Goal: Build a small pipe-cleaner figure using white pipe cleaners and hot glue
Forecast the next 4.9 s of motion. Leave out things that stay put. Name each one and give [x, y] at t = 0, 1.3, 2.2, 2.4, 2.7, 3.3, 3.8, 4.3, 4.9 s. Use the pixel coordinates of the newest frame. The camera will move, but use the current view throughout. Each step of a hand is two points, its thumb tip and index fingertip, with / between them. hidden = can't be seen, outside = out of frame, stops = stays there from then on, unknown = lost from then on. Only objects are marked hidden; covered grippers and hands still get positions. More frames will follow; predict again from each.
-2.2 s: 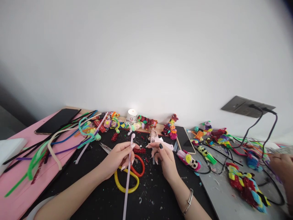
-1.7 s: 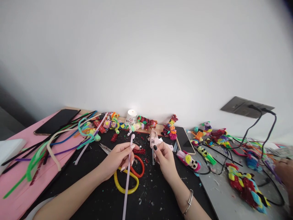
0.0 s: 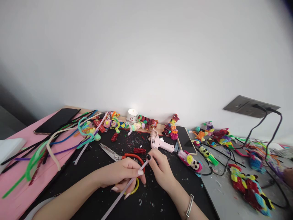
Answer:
pale pink-white pipe cleaner: [129, 185] [126, 173] stops
pink hot glue gun: [157, 142] [163, 141] [159, 147] stops
left hand: [144, 171]/[144, 187] [137, 148]/[139, 157] [138, 150]/[139, 159] [138, 151]/[139, 159] [138, 150]/[139, 159] [139, 150]/[139, 159] [137, 149]/[139, 158] [138, 150]/[139, 160] [138, 151]/[139, 161]
right hand: [149, 156]/[148, 164] [160, 146]/[159, 140] [153, 151]/[152, 147] [153, 151]/[152, 147] [153, 152]/[151, 146] [153, 153]/[153, 151] [153, 152]/[152, 149] [152, 154]/[152, 153] [153, 152]/[152, 149]

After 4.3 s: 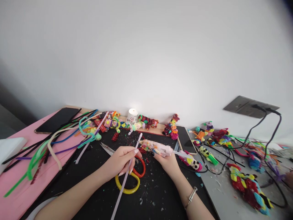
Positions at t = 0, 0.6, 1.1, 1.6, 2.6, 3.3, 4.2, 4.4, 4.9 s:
pale pink-white pipe cleaner: [127, 174] [127, 174] [127, 174] [127, 174] [126, 175] [126, 175] [126, 184] stops
pink hot glue gun: [159, 148] [160, 147] [160, 148] [161, 147] [161, 146] [159, 149] [157, 141] stops
left hand: [139, 150]/[140, 159] [139, 151]/[140, 161] [139, 151]/[140, 161] [139, 151]/[140, 160] [138, 150]/[140, 160] [139, 151]/[140, 161] [144, 168]/[142, 181] stops
right hand: [153, 154]/[153, 153] [153, 152]/[152, 149] [153, 153]/[152, 150] [153, 152]/[152, 146] [153, 152]/[151, 144] [152, 153]/[151, 148] [159, 149]/[150, 155] [155, 151]/[148, 160] [153, 152]/[149, 162]

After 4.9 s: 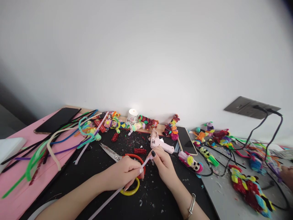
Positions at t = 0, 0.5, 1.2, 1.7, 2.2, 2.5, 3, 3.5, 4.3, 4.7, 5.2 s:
pale pink-white pipe cleaner: [124, 186] [123, 187] [123, 186] [123, 186] [122, 186] [122, 186] [118, 181] [115, 182] [122, 185] stops
left hand: [143, 169]/[141, 182] [143, 168]/[141, 181] [143, 169]/[141, 182] [144, 167]/[141, 179] [144, 167]/[141, 180] [144, 168]/[141, 180] [141, 164]/[139, 178] [139, 164]/[135, 177] [141, 164]/[140, 176] [140, 161]/[140, 172] [141, 161]/[138, 174]
right hand: [153, 152]/[149, 163] [150, 154]/[149, 161] [147, 158]/[148, 161] [152, 156]/[148, 159] [149, 157]/[147, 161] [148, 157]/[147, 161] [156, 152]/[148, 158] [148, 157]/[145, 159] [149, 155]/[148, 161] stops

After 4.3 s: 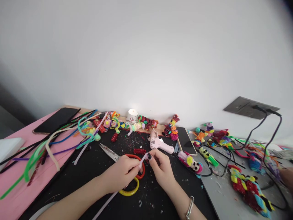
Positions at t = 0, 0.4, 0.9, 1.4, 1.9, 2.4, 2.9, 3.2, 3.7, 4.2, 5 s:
left hand: [141, 165]/[139, 177] [140, 161]/[140, 172] [141, 162]/[138, 174] [140, 167]/[132, 176] [141, 163]/[135, 175] [141, 162]/[136, 174] [142, 165]/[135, 178] [143, 166]/[135, 180] [142, 164]/[135, 177] [141, 165]/[135, 178] [143, 162]/[141, 175]
right hand: [149, 155]/[148, 161] [150, 154]/[149, 162] [150, 154]/[149, 162] [150, 154]/[150, 163] [149, 155]/[149, 164] [148, 157]/[147, 166] [148, 156]/[147, 167] [148, 157]/[146, 167] [147, 156]/[145, 166] [146, 158]/[145, 167] [152, 155]/[148, 165]

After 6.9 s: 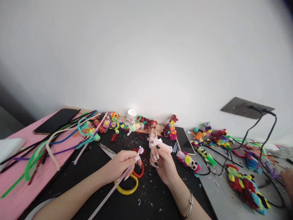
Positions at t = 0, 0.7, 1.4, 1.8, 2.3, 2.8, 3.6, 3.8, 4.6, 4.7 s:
pale pink-white pipe cleaner: [120, 180] [120, 180] [117, 186] [119, 187] [123, 184] [124, 182] [126, 165] [130, 157] stops
pink hot glue gun: [156, 141] [156, 141] [156, 141] [156, 141] [156, 141] [156, 141] [157, 139] [162, 138] [156, 143] [156, 143]
left hand: [141, 155]/[140, 168] [140, 155]/[139, 166] [142, 166]/[139, 179] [142, 163]/[140, 177] [142, 161]/[137, 174] [142, 162]/[140, 173] [138, 143]/[137, 146] [139, 139]/[140, 143] [139, 141]/[137, 149] [139, 141]/[137, 149]
right hand: [157, 148]/[159, 157] [151, 153]/[156, 155] [145, 160]/[142, 167] [146, 159]/[143, 167] [146, 158]/[143, 165] [147, 157]/[145, 163] [158, 145]/[158, 137] [159, 144]/[157, 140] [153, 149]/[152, 150] [153, 149]/[152, 151]

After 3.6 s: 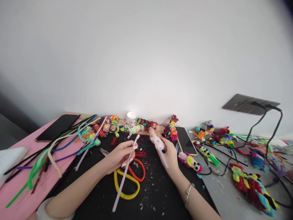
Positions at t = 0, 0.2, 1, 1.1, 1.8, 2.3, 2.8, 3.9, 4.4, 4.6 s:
pale pink-white pipe cleaner: [126, 169] [130, 161] [129, 163] [129, 163] [128, 163] [128, 164] [128, 164] [141, 162] [154, 155] [158, 152]
pink hot glue gun: [157, 141] [162, 140] [156, 146] [156, 146] [156, 145] [155, 146] [155, 147] [159, 143] stops
left hand: [138, 146]/[136, 150] [139, 143]/[139, 147] [139, 145]/[137, 152] [139, 144]/[137, 152] [139, 145]/[137, 153] [138, 144]/[137, 152] [139, 145]/[137, 153] [142, 149]/[147, 153] [143, 152]/[145, 147] [141, 155]/[144, 148]
right hand: [159, 147]/[158, 139] [159, 146]/[158, 142] [153, 152]/[152, 153] [153, 151]/[152, 153] [154, 151]/[152, 152] [154, 152]/[152, 154] [154, 153]/[153, 156] [145, 167]/[142, 165] [155, 153]/[153, 156] [159, 149]/[156, 153]

